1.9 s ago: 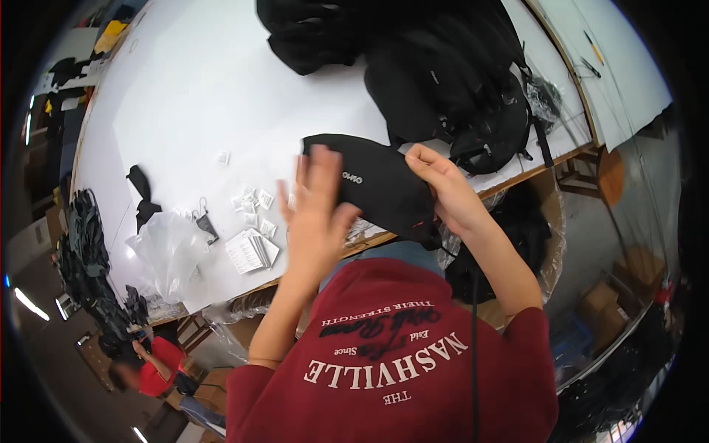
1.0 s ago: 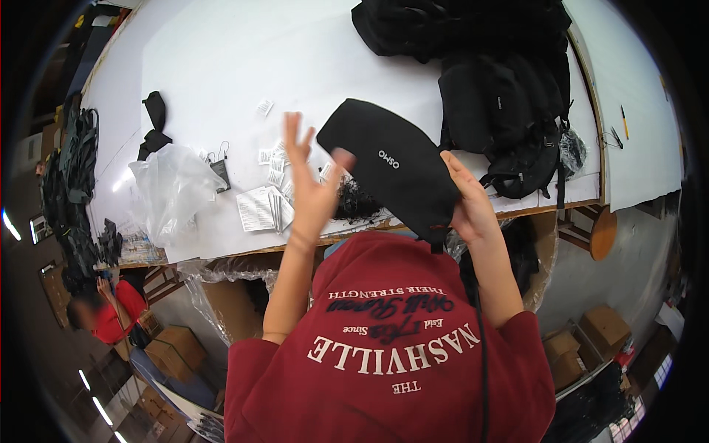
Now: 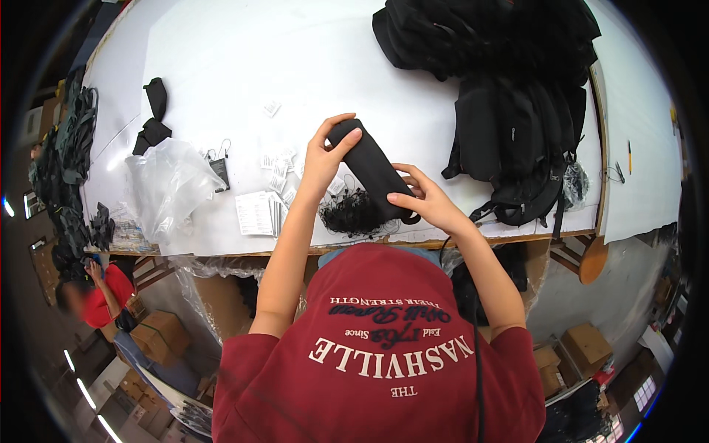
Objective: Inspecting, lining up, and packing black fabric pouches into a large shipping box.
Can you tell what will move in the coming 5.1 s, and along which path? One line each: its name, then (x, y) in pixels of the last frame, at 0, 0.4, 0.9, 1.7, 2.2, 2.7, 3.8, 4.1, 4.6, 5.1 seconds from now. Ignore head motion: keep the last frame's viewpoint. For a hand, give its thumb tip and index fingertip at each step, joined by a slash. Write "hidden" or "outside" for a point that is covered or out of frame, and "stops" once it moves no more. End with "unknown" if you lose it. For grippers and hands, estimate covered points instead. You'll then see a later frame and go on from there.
black fabric pouch: (371, 168) (353, 126) (366, 135) (368, 142) stops
black fabric pouch: (475, 133) (475, 133) (474, 133) (406, 213) (407, 240) (392, 251) (402, 246) (412, 225) (398, 212) (387, 242)
left hand: (356, 131)/(341, 108) (358, 130)/(328, 115) (364, 144)/(330, 125) (427, 248)/(449, 204) (343, 203)/(323, 141) (345, 241)/(339, 229) (332, 214)/(311, 177) (377, 245)/(382, 205) (349, 223)/(332, 183) (342, 244)/(356, 236)
right hand: (388, 197)/(389, 166) (354, 168)/(375, 131) (466, 157)/(484, 122) (428, 214)/(432, 177) (428, 227)/(424, 199) (499, 202)/(429, 194) (448, 220)/(453, 203) (444, 202)/(449, 190) (443, 199)/(445, 190) (431, 227)/(416, 221)

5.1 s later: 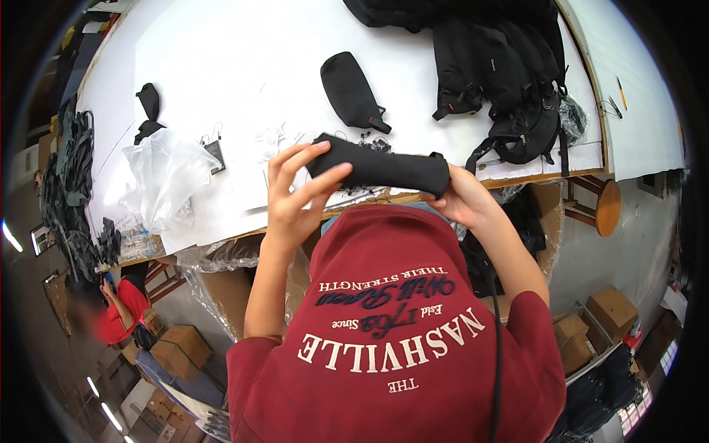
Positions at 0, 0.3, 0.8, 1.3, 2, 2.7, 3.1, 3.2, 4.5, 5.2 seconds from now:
black fabric pouch: (351, 91) (351, 91) (351, 91) (351, 91) (351, 91) (351, 91) (351, 91) (351, 91) (361, 77) (354, 72)
black fabric pouch: (379, 168) (376, 182) (396, 174) (390, 207) (400, 297) (400, 259) (397, 188) (411, 202) (401, 86) (376, 77)
left hand: (335, 189)/(344, 163) (327, 202)/(334, 171) (351, 184)/(338, 150) (337, 218)/(340, 196) (352, 314)/(343, 283) (358, 258)/(349, 247) (358, 193)/(342, 137) (400, 211)/(396, 159) (378, 87)/(353, 58) (376, 81)/(354, 59)
right hand: (428, 164)/(412, 160) (442, 155)/(422, 159) (437, 213)/(416, 189) (433, 211)/(443, 192) (462, 268)/(456, 245) (452, 244)/(460, 239) (437, 200)/(440, 193) (429, 200)/(432, 195) (408, 91)/(422, 69) (384, 84)/(383, 72)

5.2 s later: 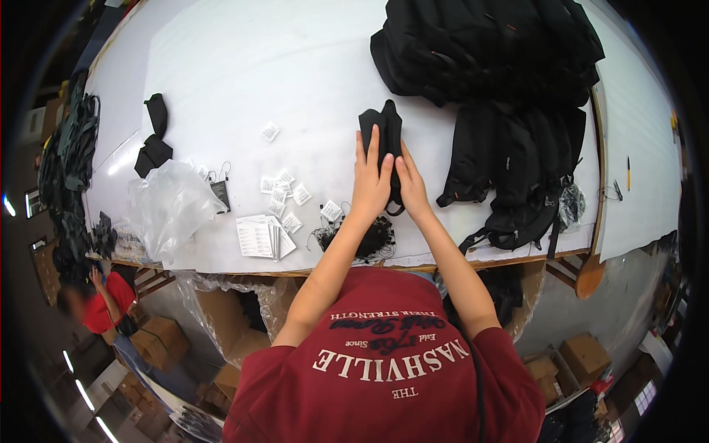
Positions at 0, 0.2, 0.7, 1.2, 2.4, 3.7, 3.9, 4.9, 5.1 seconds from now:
black fabric pouch: (371, 146) (362, 148) (325, 139) (323, 140) (318, 148) stops
black fabric pouch: (391, 144) (386, 148) (349, 134) (351, 140) (372, 203) stops
black fabric pouch: (469, 155) (469, 155) (469, 155) (468, 151) (438, 236) (395, 268) (387, 288) (383, 330) (381, 334)
left hand: (391, 156)/(373, 126) (381, 150)/(363, 124) (349, 141)/(329, 119) (352, 140)/(328, 113) (363, 281)/(338, 192) (355, 268)/(366, 252) (363, 274)/(359, 245) (345, 328)/(347, 319) (345, 332)/(351, 325)
right hand: (398, 158)/(399, 139) (387, 163)/(391, 143) (352, 148)/(356, 133) (446, 175)/(461, 151) (457, 241)/(429, 246) (447, 262)/(439, 257) (431, 288)/(445, 255) (419, 335)/(425, 327) (417, 335)/(425, 329)

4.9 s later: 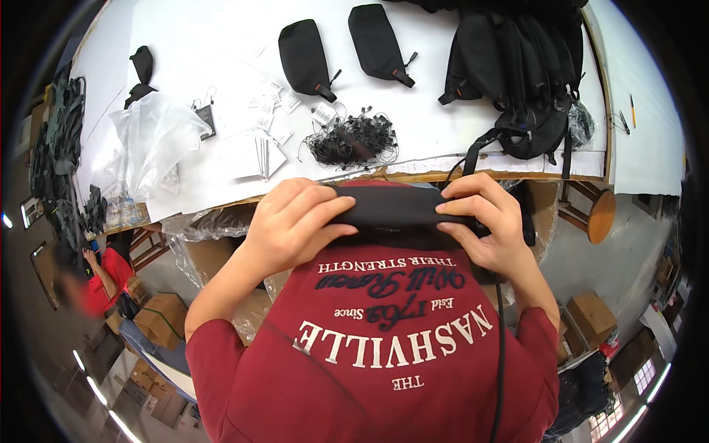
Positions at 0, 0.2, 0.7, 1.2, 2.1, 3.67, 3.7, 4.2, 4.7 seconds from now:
black fabric pouch: (377, 42) (377, 42) (377, 42) (377, 42) (370, 40) (327, 40) (327, 40) (326, 27) (328, 41)
black fabric pouch: (393, 208) (392, 215) (385, 242) (390, 259) (443, 131) (352, 53) (352, 53) (350, 44) (350, 44)
black fabric pouch: (473, 58) (473, 58) (473, 58) (473, 58) (473, 58) (473, 58) (473, 58) (499, 58) (424, 124)
left hand: (343, 222)/(344, 202) (343, 228)/(350, 211) (347, 256)/(346, 229) (340, 260)/(327, 252) (389, 80)/(410, 66) (345, 49)/(343, 28) (346, 49)/(343, 29) (363, 41)/(354, 14) (391, 86)/(395, 78)
right hand: (439, 225)/(446, 209) (437, 225)/(446, 212) (441, 250)/(441, 225) (452, 247)/(463, 236) (474, 145)/(476, 150) (358, 64)/(365, 49) (360, 64)/(367, 50) (506, 74)/(514, 58) (455, 120)/(449, 106)

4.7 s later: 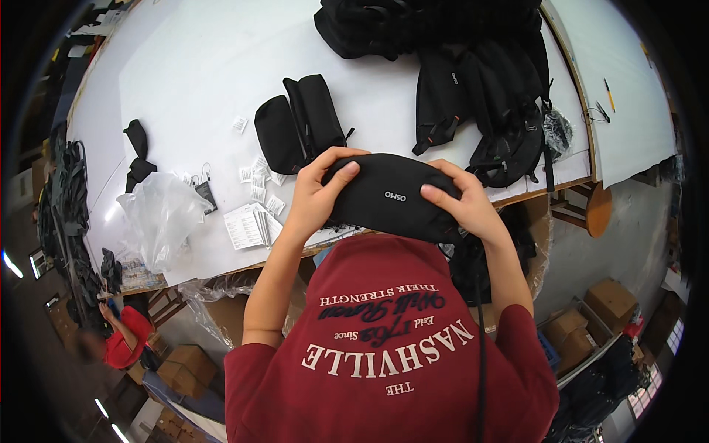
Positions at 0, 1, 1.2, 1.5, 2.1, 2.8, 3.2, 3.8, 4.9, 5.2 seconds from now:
black fabric pouch: (393, 197) (379, 239) (379, 247) (375, 263) (383, 304) (392, 220) (399, 206) (366, 198) (358, 175) (346, 180)
left hand: (359, 168)/(363, 155) (336, 239)/(335, 222) (337, 258)/(335, 239) (325, 270)/(328, 250) (348, 302)/(341, 293) (378, 250)/(387, 201) (343, 233)/(338, 197) (337, 200)/(327, 168) (350, 190)/(376, 169) (352, 205)/(368, 183)
right hand: (421, 187)/(416, 171) (427, 234)/(428, 221) (425, 256)/(422, 240) (425, 262)/(421, 245) (438, 281)/(433, 274) (420, 228)/(434, 226) (417, 235)/(423, 233) (412, 174)/(404, 185) (397, 216)/(391, 219) (416, 242)/(403, 209)

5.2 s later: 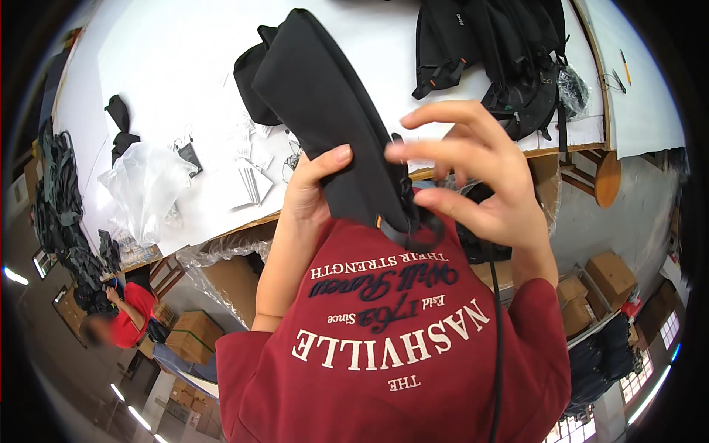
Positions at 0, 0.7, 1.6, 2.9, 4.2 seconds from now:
black fabric pouch: (250, 86) (250, 86) (250, 86) (257, 83) (252, 69)
black fabric pouch: (332, 122) (325, 121) (368, 195) (343, 52) (335, 52)
left hand: (341, 151)/(360, 125) (333, 145)/(350, 117) (334, 209)/(343, 178) (280, 86)/(259, 73) (308, 52)/(283, 29)
right hand: (419, 196)/(402, 153) (421, 200)/(414, 167) (422, 183)/(415, 171) (373, 54)/(361, 59) (332, 57)/(345, 39)

